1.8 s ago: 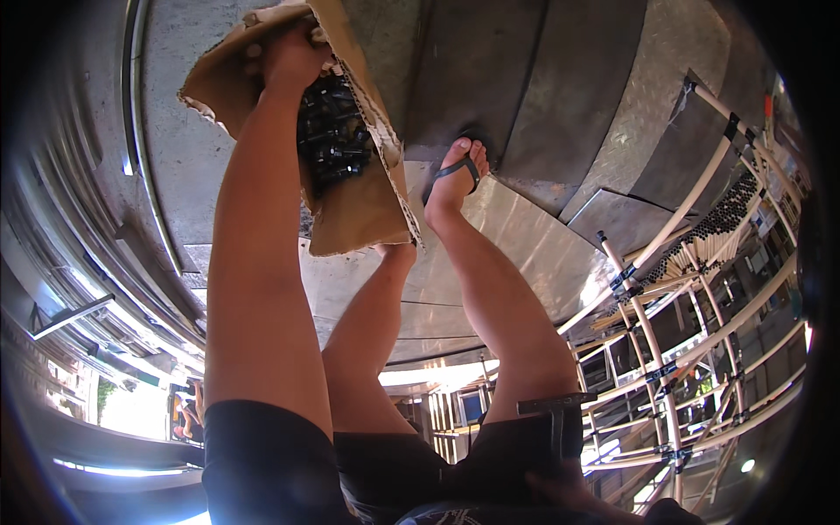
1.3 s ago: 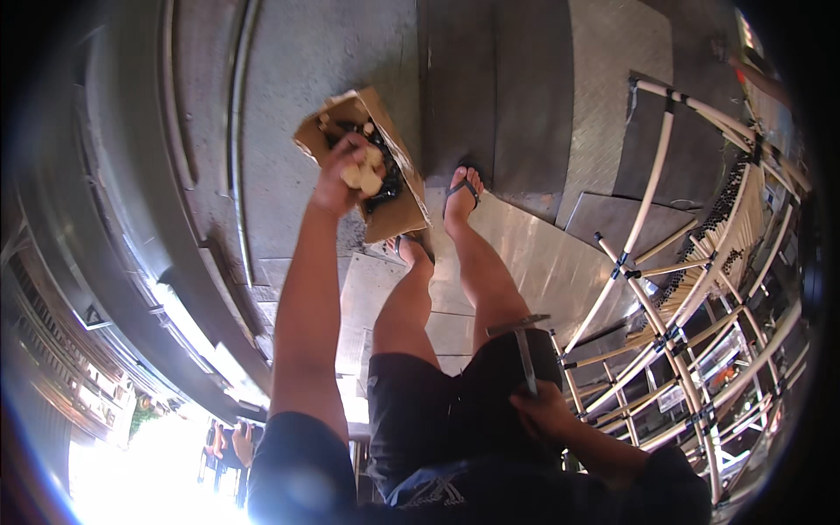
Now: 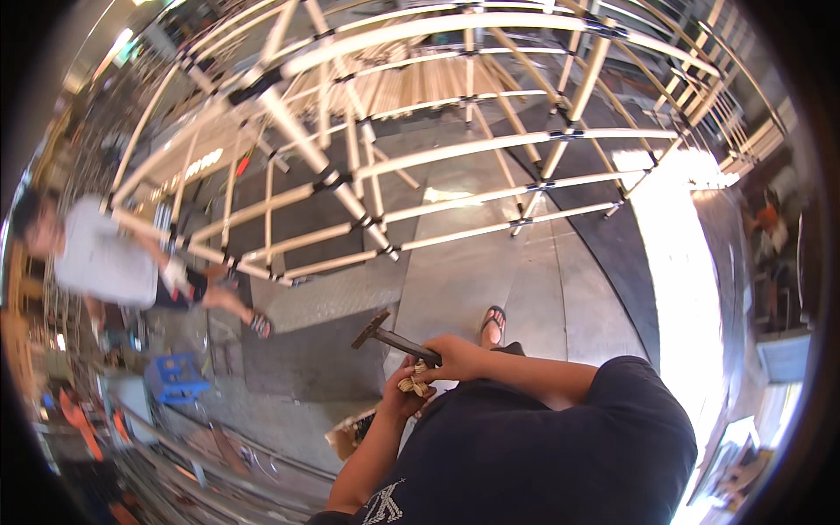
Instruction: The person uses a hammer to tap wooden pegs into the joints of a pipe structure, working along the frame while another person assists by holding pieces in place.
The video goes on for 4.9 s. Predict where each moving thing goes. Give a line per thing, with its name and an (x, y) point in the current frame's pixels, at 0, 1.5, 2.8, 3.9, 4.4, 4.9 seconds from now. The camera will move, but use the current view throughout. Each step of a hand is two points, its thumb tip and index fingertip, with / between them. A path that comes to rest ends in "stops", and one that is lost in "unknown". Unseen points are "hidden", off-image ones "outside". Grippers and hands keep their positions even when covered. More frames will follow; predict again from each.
metal hammer: (398, 343) outside outside (616, 36) outside outside
handful of beige pegs: (415, 382) outside (568, 8) outside (562, 6) (568, 5)
round beige peg: hidden outside (577, 15) (571, 13) (572, 14) (578, 18)
left hand: (406, 367)/(415, 350) (596, 6)/outside (578, 23)/(573, 4) (577, 18)/(564, 12) (581, 22)/(562, 12) (582, 16)/(566, 6)
right hand: (419, 381)/(425, 364) outside/(597, 11) (614, 5)/(615, 18) outside/(594, 12) stops

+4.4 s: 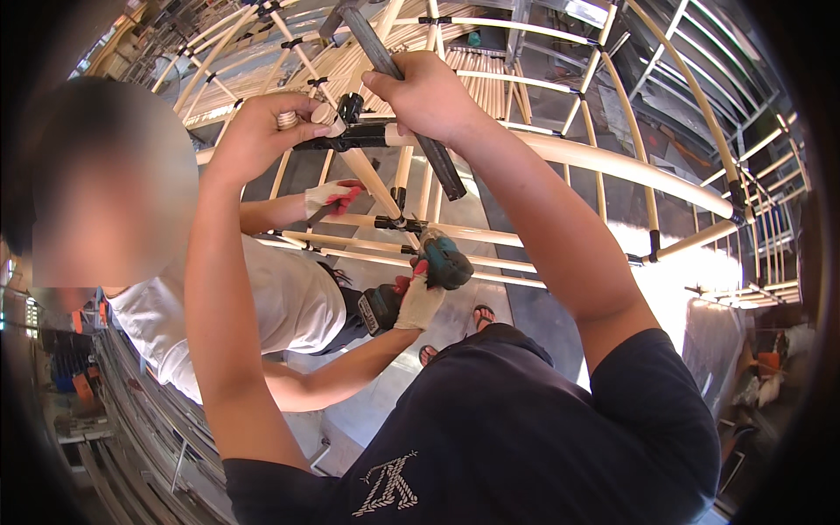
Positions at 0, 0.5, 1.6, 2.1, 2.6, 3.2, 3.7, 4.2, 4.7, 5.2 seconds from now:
metal hammer: (382, 63) (363, 65) (477, 144) (771, 182) (782, 188) (756, 182) (765, 194) (769, 191) (766, 203) (761, 192)
handful of beige pegs: (286, 119) (277, 126) (455, 449) (484, 412) (567, 352) (686, 273) (705, 248) (720, 223) (732, 201) (728, 199)
left hand: (323, 132)/(314, 114) (316, 126)/(308, 108) (442, 446)/(443, 424) (470, 403)/(479, 391) (557, 334)/(566, 332) (694, 261)/(673, 238) (747, 218)/(740, 200) (744, 221)/(741, 201) (739, 222)/(738, 199) (736, 223)/(733, 198)
right hand: (367, 79)/(387, 103) (347, 82)/(372, 103) (430, 54)/(434, 83) (761, 201)/(738, 183) (774, 215)/(761, 203) (754, 209)/(740, 203) (766, 225)/(750, 217) (769, 224)/(753, 214) (776, 240)/(770, 214) (774, 226)/(766, 209)

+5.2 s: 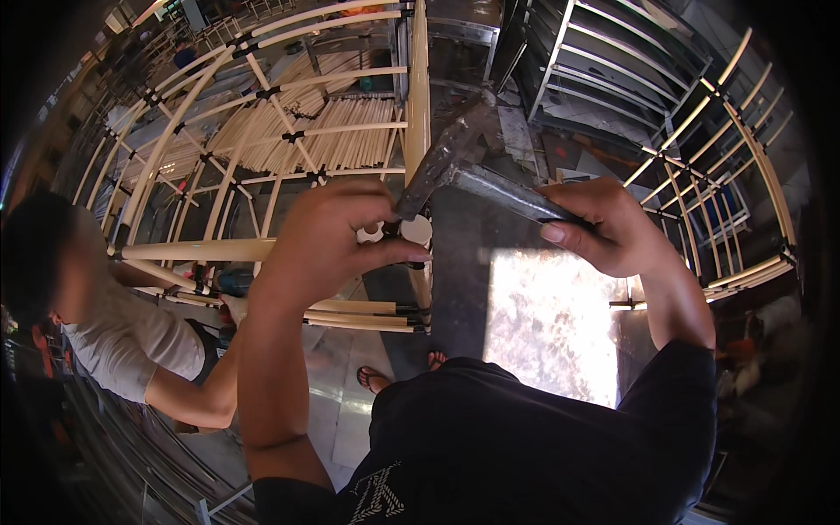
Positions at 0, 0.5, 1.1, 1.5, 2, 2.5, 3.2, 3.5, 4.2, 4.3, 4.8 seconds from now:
metal hammer: (492, 186) (505, 182) (564, 145) (576, 154) (531, 133) (487, 194) (573, 330) (545, 365) (575, 348) (577, 346) (533, 232)
handful of beige pegs: (370, 232) (371, 229) (276, 187) (283, 185) (281, 190) (285, 193) (282, 199) (269, 195) (206, 236) (201, 240) (194, 252)
round beige peg: (416, 231) (416, 230) (418, 254) stops
left hand: (413, 260)/(399, 224) (409, 262)/(403, 223) (320, 184)/(308, 180) (323, 181)/(311, 178) (322, 181)/(309, 180) (325, 189)/(315, 184) (322, 193)/(314, 185) (310, 185)/(304, 173) (183, 216)/(196, 211) (175, 221)/(189, 218) (198, 222)/(205, 231)
right hand: (545, 237)/(531, 208) (554, 246)/(540, 213) (588, 223)/(558, 208) (582, 232)/(554, 196) (583, 190)/(555, 169) (558, 225)/(545, 190) (542, 336)/(542, 330) (533, 370)/(539, 384) (575, 389)/(576, 392) (577, 357)/(585, 361) (536, 240)/(546, 242)

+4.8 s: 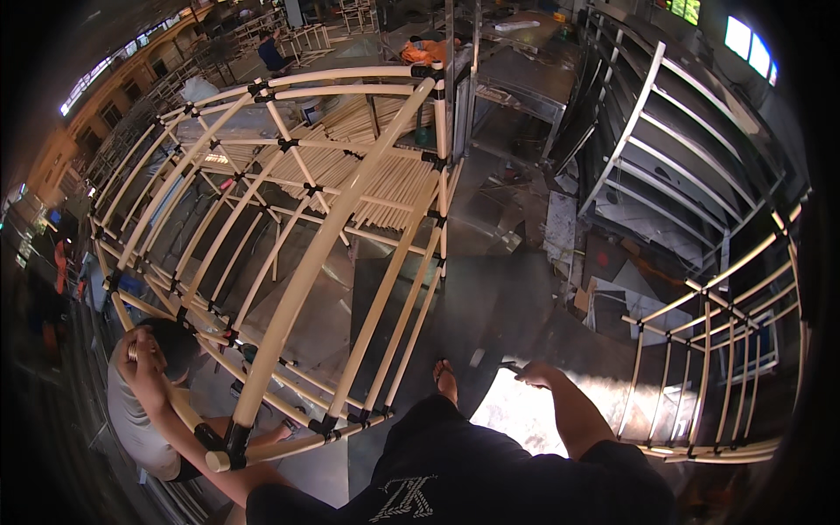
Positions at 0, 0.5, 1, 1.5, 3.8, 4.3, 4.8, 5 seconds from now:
metal hammer: (514, 369) (531, 329) (500, 248) (491, 103) (456, 69) (464, 39) (457, 36) (458, 44)
handful of beige pegs: (135, 352) (133, 396) (280, 212) (455, 89) (418, 68) stops
left hand: (139, 331)/(147, 333) (100, 405)/(121, 398) (312, 313)/(307, 300) (476, 83)/(466, 96) (441, 70)/(435, 75) (438, 77)/(433, 74) stops
right hand: (514, 379)/(524, 383) (530, 337)/(536, 339) (512, 252)/(510, 251) (483, 118)/(468, 106) (454, 76)/(441, 63) (472, 45)/(461, 37) (466, 40)/(449, 31) (468, 48)/(451, 40)

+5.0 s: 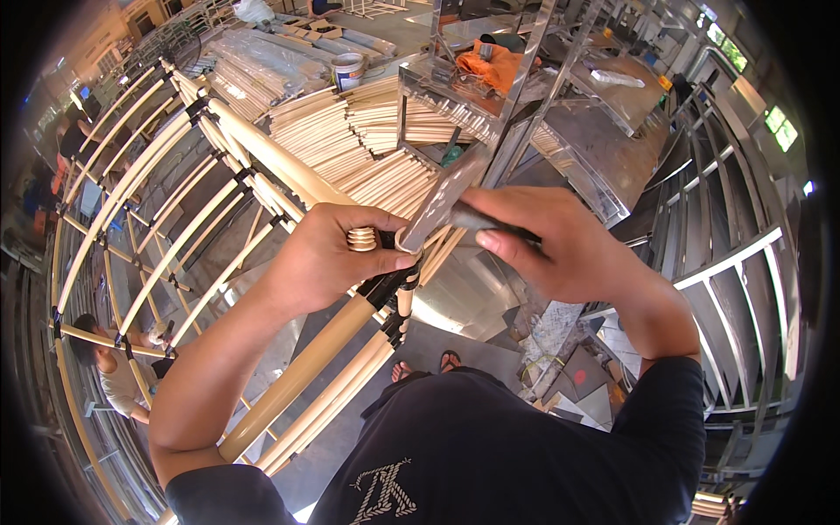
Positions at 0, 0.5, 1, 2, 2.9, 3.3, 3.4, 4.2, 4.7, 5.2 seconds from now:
metal hammer: (470, 215) (488, 195) (504, 180) (470, 206) (467, 213) (518, 163) (505, 168) (523, 236) (526, 253) (505, 213)
handful of beige pegs: (362, 238) (362, 236) (348, 234) (363, 226) (360, 229) (246, 234) (252, 262) (452, 297) (405, 259) (364, 226)
left hand: (404, 265)/(403, 240) (406, 258)/(401, 234) (391, 268)/(396, 227) (399, 264)/(403, 227) (395, 265)/(398, 227) (324, 263)/(306, 232) (316, 287)/(290, 262) (450, 274)/(453, 289) (435, 253)/(428, 263) (350, 209)/(363, 222)
right hand: (489, 240)/(461, 192) (495, 223)/(475, 171) (506, 214)/(493, 162) (485, 230)/(466, 183) (490, 228)/(469, 189) (516, 186)/(503, 165) (505, 183)/(497, 174) (572, 339)/(578, 340) (532, 260)/(539, 255) (504, 221)/(511, 224)

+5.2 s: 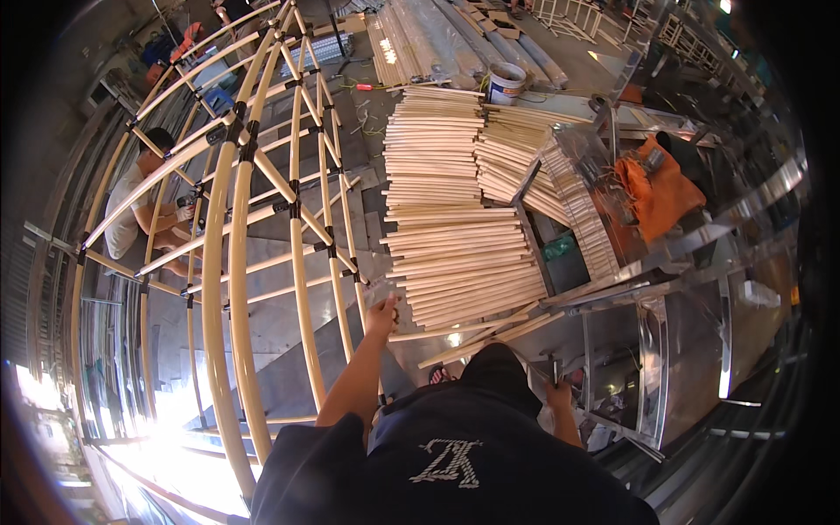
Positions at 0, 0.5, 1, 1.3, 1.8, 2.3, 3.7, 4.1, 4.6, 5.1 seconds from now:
metal hammer: (554, 373) (536, 298) (487, 164) (478, 216) (445, 187) (343, 113) (238, 83) (235, 87) (235, 35) (240, 89)
handful of beige pegs: (395, 316) (339, 274) (260, 207) (208, 159) (203, 169) (211, 156) (220, 144) stops
round beige peg: hidden hidden (217, 126) (221, 142) (216, 154) (224, 136) (228, 125) stops
left hand: (390, 292)/(400, 308) (372, 283)/(377, 292) (229, 136)/(216, 121) (233, 146)/(220, 143) (226, 160)/(218, 155) (233, 137)/(228, 142) (237, 128)/(232, 133) (240, 128)/(234, 134) (244, 133)/(232, 132) (240, 143)/(226, 122)
right hand: (546, 382)/(551, 387) (538, 304)/(546, 304) (485, 175)/(497, 179) (478, 225)/(494, 226) (445, 198)/(465, 201) (354, 118)/(361, 119) (261, 69)/(243, 72) (256, 71)/(243, 74) (252, 46)/(242, 52) (261, 69)/(250, 71)

